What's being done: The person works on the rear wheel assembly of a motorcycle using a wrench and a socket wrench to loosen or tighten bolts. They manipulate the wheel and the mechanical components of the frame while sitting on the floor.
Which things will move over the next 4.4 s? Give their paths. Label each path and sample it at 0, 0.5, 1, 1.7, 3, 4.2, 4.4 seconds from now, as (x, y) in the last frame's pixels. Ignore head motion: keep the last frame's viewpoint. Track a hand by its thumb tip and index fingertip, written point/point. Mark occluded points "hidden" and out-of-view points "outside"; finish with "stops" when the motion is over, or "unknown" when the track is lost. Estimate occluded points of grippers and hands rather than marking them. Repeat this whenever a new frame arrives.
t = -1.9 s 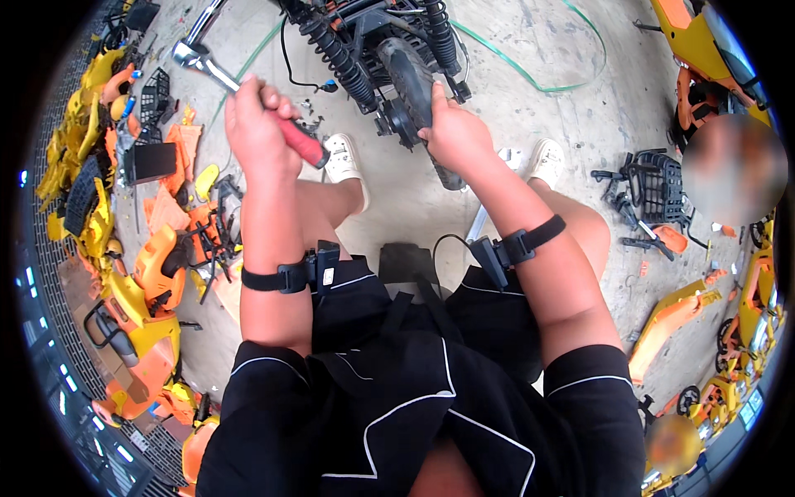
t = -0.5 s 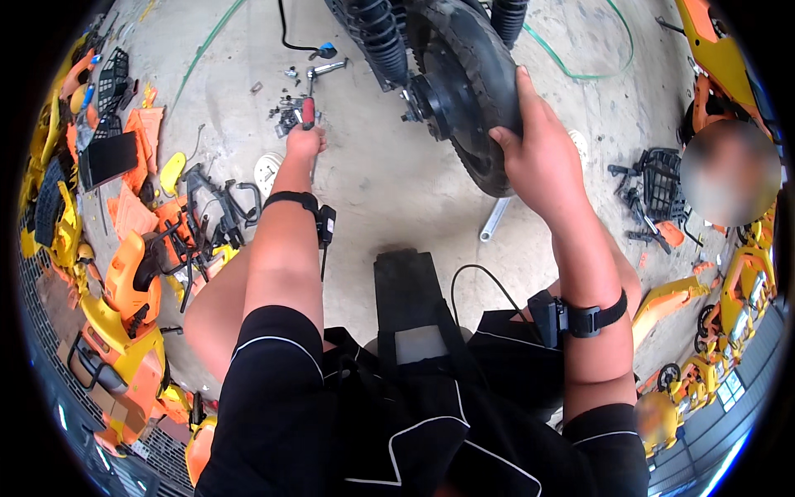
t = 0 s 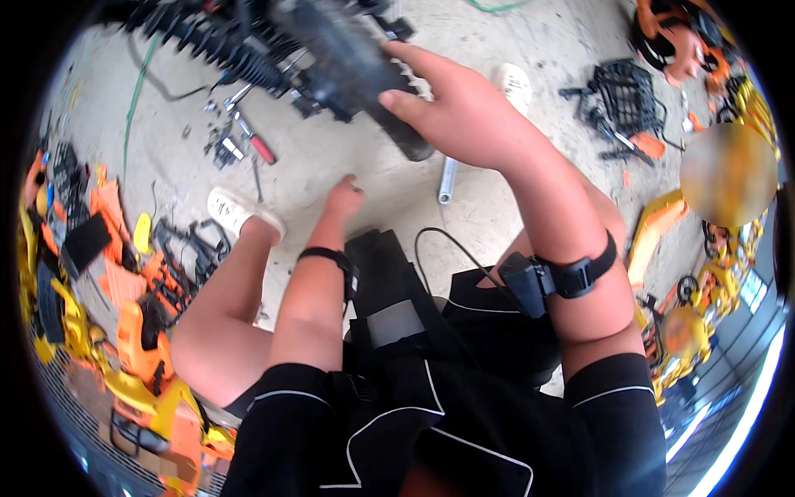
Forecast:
large silver adjustable wrench: (450, 169) (450, 169) (446, 143) (448, 137) (472, 129) (304, 212) (307, 222)
left hand: (357, 188)/(349, 176) (431, 191)/(426, 186) (447, 181)/(429, 181) (453, 168)/(434, 167) (459, 168)/(448, 151) (306, 167)/(309, 170) (315, 178)/(317, 180)
right hand: (389, 96)/(394, 43) (549, 91)/(548, 83) (606, 79)/(591, 75) (592, 80)/(586, 72) (610, 13)/(594, 0) (377, 62)/(387, 35) (386, 67)/(393, 38)

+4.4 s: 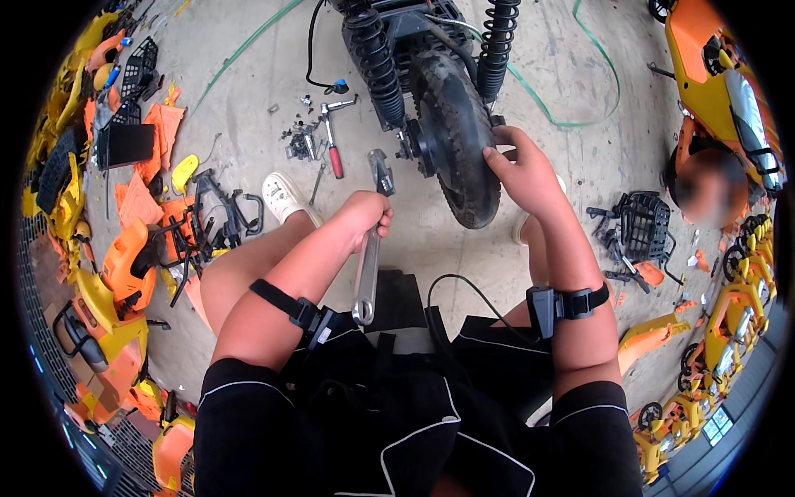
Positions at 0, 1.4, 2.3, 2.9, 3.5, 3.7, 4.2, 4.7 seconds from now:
large silver adjustable wrench: (371, 236) (400, 224) (385, 236) (402, 225) (407, 221) (408, 225) (392, 229) (385, 229)
left hand: (389, 205)/(390, 208) (410, 193)/(411, 195) (401, 200)/(401, 202) (417, 218)/(407, 202) (425, 212)/(413, 201) (432, 224)/(424, 218) (434, 222)/(431, 224) (444, 227)/(434, 230)
right hand: (487, 151)/(496, 130) (482, 155)/(495, 136) (469, 169)/(498, 133) (469, 165)/(498, 131) (467, 164)/(500, 129) (465, 163)/(497, 127) (444, 228)/(455, 222) (429, 255)/(434, 272)

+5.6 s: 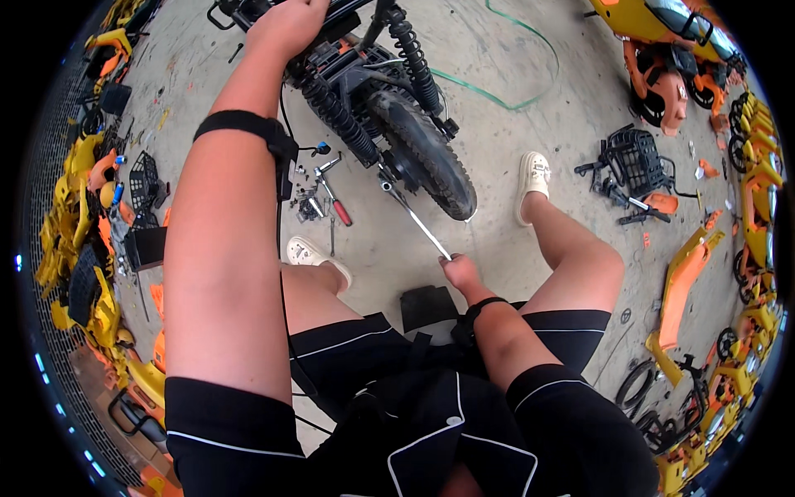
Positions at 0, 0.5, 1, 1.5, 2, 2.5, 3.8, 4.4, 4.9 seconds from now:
large silver adjustable wrench: (425, 230) (418, 232) (419, 232) (420, 233) (395, 203) (386, 235) (441, 260) (421, 257) (421, 241)
left hand: outside/(307, 4) outside/(299, 7) (352, 24)/(307, 13) (347, 22)/(305, 22) (349, 24)/(309, 18) (352, 25)/(308, 19) (340, 19)/outside (355, 17)/(313, 12) (354, 17)/(313, 12)
right hand: (441, 258)/(448, 265) (432, 262)/(438, 270) (437, 265)/(441, 274) (438, 270)/(445, 279) (396, 223)/(401, 230) (373, 234)/(375, 237) (444, 273)/(443, 269) (424, 289)/(427, 283) (383, 197)/(383, 192)

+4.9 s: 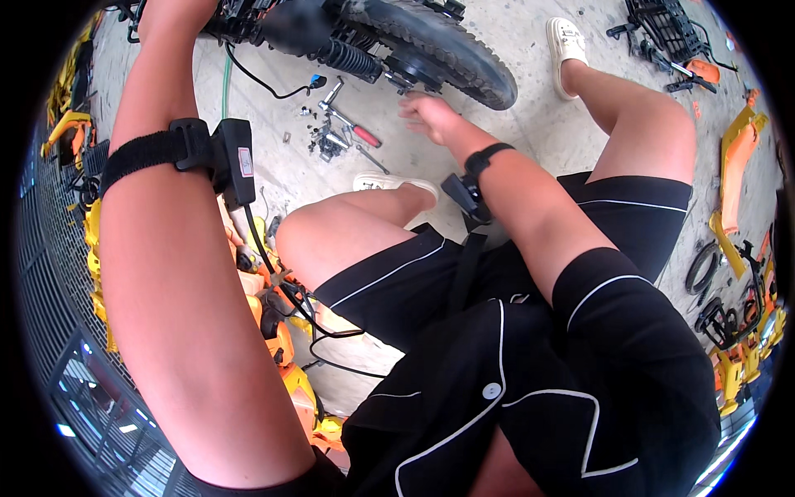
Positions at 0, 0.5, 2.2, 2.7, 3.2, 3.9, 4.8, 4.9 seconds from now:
large silver adjustable wrench: (462, 141) (456, 122) (447, 111) (469, 136) (475, 138) (477, 140) (458, 129) (459, 127)
right hand: (405, 107)/(403, 101) (402, 107)/(402, 93) (451, 133)/(456, 134) (470, 147)/(475, 145) (474, 148)/(478, 148) (477, 150)/(480, 148) (459, 134)/(463, 136) (458, 133)/(463, 134)

